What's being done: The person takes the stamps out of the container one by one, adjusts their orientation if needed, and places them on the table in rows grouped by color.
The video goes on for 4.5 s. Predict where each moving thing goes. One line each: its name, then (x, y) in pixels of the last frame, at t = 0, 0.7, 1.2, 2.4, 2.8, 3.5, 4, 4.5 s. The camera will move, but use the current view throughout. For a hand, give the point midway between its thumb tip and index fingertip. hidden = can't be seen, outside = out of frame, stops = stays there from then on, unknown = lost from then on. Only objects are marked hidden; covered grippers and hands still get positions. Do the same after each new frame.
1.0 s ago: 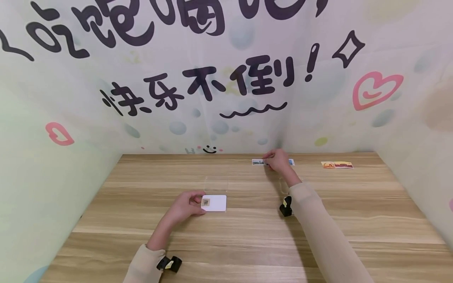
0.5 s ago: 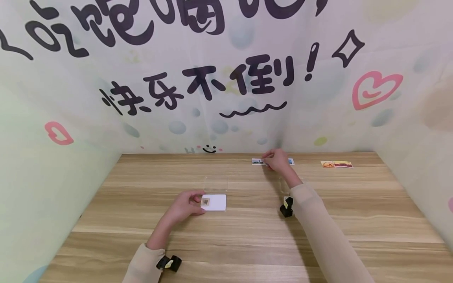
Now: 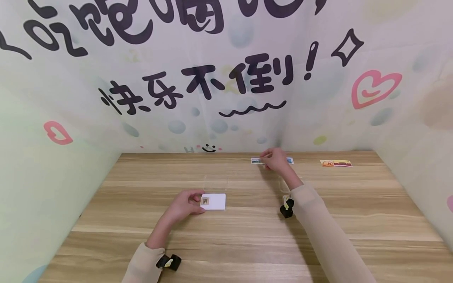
small tweezers: (265, 156) (260, 160) (259, 161) (252, 167) (250, 169) (246, 171) (244, 173) (242, 175)
right hand: (260, 158) (256, 161) (253, 162) (245, 169) (243, 171) (240, 173) (238, 174) (237, 176)

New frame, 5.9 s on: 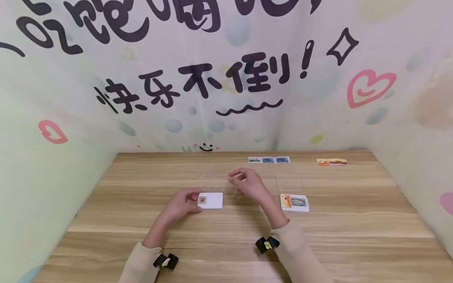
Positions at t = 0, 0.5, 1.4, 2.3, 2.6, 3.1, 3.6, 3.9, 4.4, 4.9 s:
small tweezers: (235, 177) (231, 180) (223, 185) (219, 188) (217, 189) (215, 189) (213, 189) (211, 190) (210, 192) (210, 194)
right hand: (228, 178) (224, 181) (217, 186) (212, 192) (211, 192) (209, 192) (206, 193) (205, 195) (204, 196) (204, 199)

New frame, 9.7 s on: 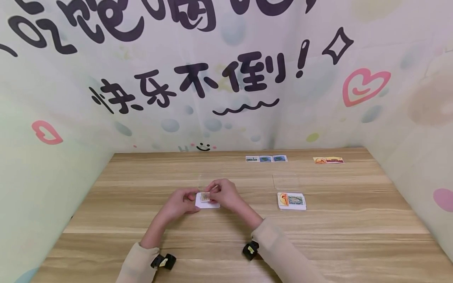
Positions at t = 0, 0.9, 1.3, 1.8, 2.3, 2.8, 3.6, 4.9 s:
beige postage stamp: (205, 197) (209, 198) (211, 196) (215, 195) (218, 194) (222, 193) (231, 187) (244, 181)
small tweezers: (213, 189) (216, 189) (219, 188) (222, 188) (226, 187) (230, 185) (239, 181) (252, 174)
right hand: (206, 194) (209, 194) (211, 193) (215, 192) (218, 191) (223, 190) (233, 185) (245, 178)

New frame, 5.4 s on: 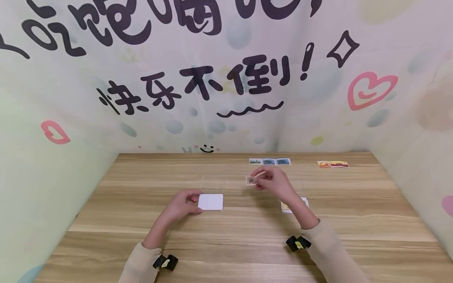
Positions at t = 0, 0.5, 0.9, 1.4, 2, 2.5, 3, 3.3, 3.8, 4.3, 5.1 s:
beige postage stamp: (251, 181) (255, 178) (256, 177) (260, 174) (265, 171) (269, 169) (273, 168) (276, 167) (280, 164) (284, 163) (290, 162)
small tweezers: (258, 175) (263, 172) (264, 171) (269, 169) (273, 167) (277, 165) (281, 164) (284, 163) (288, 161) (293, 161) (299, 159)
right hand: (252, 178) (256, 176) (258, 175) (262, 172) (267, 169) (271, 168) (275, 166) (278, 164) (282, 163) (286, 161) (291, 159)

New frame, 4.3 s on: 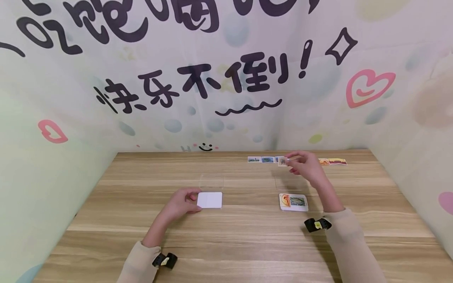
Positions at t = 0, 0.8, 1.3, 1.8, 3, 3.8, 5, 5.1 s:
beige postage stamp: (282, 161) (288, 160) (292, 159) (295, 158) (301, 158) (304, 158) (309, 160) (309, 159)
small tweezers: (292, 159) (297, 157) (301, 156) (304, 156) (311, 156) (314, 156) (320, 158) (319, 158)
right hand: (284, 159) (290, 157) (294, 157) (296, 157) (302, 156) (305, 156) (311, 157) (311, 157)

